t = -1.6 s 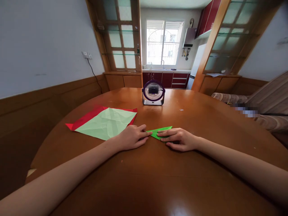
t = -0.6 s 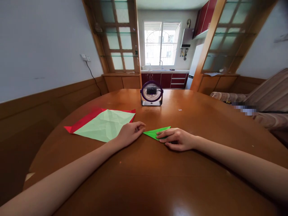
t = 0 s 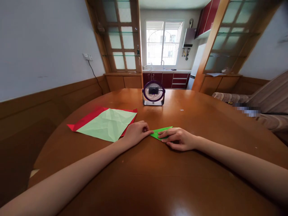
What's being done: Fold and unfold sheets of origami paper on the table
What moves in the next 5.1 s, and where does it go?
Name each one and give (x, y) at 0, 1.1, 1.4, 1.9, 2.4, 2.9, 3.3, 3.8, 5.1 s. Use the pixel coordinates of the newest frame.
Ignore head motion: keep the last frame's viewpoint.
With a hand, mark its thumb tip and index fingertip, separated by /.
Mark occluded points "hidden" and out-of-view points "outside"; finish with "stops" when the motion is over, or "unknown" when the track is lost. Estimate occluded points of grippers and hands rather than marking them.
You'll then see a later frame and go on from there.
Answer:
bright green folded origami paper: (159, 133) (159, 134) (159, 133) (162, 136) (162, 137) (162, 138) (162, 139) (161, 137) (161, 136)
left hand: (153, 131)/(147, 133) (150, 131)/(152, 133) (149, 142)/(155, 136) (155, 149)/(159, 139) (154, 147)/(159, 139) (156, 151)/(157, 138) (156, 153)/(157, 138) (156, 152)/(157, 138) (155, 134)/(154, 130)
right hand: (168, 145)/(161, 145) (169, 145)/(161, 145) (170, 146)/(162, 146) (169, 136)/(163, 137) (168, 138)/(164, 139) (155, 133)/(151, 135) (159, 133)/(150, 135) (165, 139)/(157, 138) (163, 138)/(163, 135)

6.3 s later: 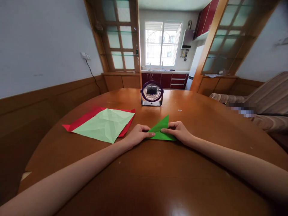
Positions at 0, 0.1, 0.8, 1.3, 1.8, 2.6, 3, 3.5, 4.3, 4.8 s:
bright green folded origami paper: (162, 130) (163, 130) (165, 127) (165, 127) (165, 126) (165, 136) (166, 137) (166, 136) (164, 137) (162, 137)
left hand: (157, 135)/(153, 137) (156, 135)/(151, 136) (151, 132)/(148, 126) (149, 130)/(148, 125) (149, 130)/(150, 124) (152, 143)/(157, 140) (155, 142)/(158, 140) (154, 142)/(158, 141) (154, 140)/(158, 140) (153, 139)/(155, 141)
right hand: (161, 131)/(159, 130) (162, 131)/(160, 129) (167, 128)/(165, 127) (167, 127)/(166, 127) (167, 127)/(164, 126) (176, 135)/(166, 139) (172, 125)/(165, 126) (172, 130)/(167, 129) (166, 135)/(157, 130) (165, 138)/(159, 129)

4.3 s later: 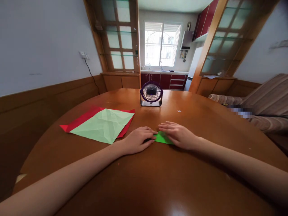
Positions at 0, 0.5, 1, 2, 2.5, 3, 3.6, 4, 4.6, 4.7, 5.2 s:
left hand: (154, 141)/(158, 141) (153, 140)/(155, 141) (153, 141)/(155, 142) (155, 137)/(154, 138) (151, 135)/(154, 129) (151, 138)/(149, 132) (147, 140)/(149, 134) (154, 135)/(154, 136) stops
right hand: (166, 136)/(157, 131) (165, 139)/(158, 130) (172, 124)/(168, 118) (164, 135)/(162, 137) (162, 130)/(162, 130) (161, 130)/(163, 131) (161, 131)/(164, 131) (161, 131)/(164, 131) (163, 128)/(163, 128) (163, 128)/(162, 128) (163, 132)/(160, 132)

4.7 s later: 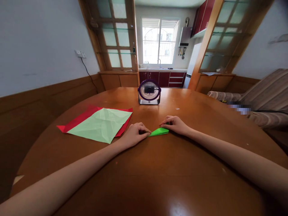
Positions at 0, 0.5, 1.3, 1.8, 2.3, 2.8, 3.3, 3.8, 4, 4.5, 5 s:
left hand: (150, 134)/(152, 134) (152, 135)/(151, 134) (152, 131)/(155, 125) (152, 130)/(154, 127) (152, 130)/(152, 129) (151, 134)/(150, 134) (151, 134)/(152, 134) (151, 132)/(150, 137) (151, 132)/(151, 135) (149, 132)/(152, 133) (149, 136)/(154, 135)
right hand: (161, 126)/(160, 126) (160, 130)/(157, 130) (161, 127)/(158, 126) (160, 127)/(158, 127) (160, 127)/(157, 127) (160, 130)/(159, 130) (160, 130)/(159, 130) (159, 130)/(158, 131) (158, 130)/(159, 132) (158, 130)/(158, 131) (163, 132)/(156, 137)

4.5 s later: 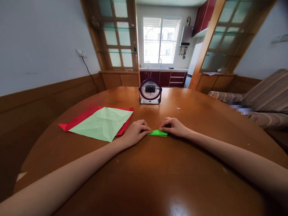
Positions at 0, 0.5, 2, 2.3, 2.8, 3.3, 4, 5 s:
bright green folded origami paper: (158, 133) (157, 133) (155, 133) (157, 133) (160, 132) (158, 130) (156, 129) (156, 127)
left hand: (150, 131)/(153, 133) (150, 135)/(155, 134) (143, 134)/(150, 137) (144, 134)/(150, 136) (146, 136)/(151, 136) (153, 134)/(153, 134) (151, 127)/(152, 130) (151, 125)/(143, 129)
right hand: (159, 129)/(159, 131) (164, 132)/(157, 136) (163, 139)/(156, 139) (166, 140)/(158, 139) (172, 139)/(167, 141) (162, 138)/(157, 129) (157, 128)/(156, 129) (159, 126)/(159, 128)

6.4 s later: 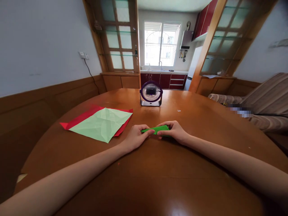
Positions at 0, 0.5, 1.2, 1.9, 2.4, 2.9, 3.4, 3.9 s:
left hand: (155, 131)/(151, 137) (155, 134)/(149, 139) (150, 128)/(148, 133) (148, 128)/(139, 133) (152, 134)/(150, 124) (155, 137)/(154, 135) (152, 135)/(154, 132) (153, 135)/(151, 137)
right hand: (157, 134)/(157, 131) (158, 136)/(159, 134) (164, 129)/(163, 130) (166, 129)/(166, 130) (167, 127)/(162, 120) (166, 123)/(163, 122) (164, 129)/(160, 119) (164, 133)/(157, 124)

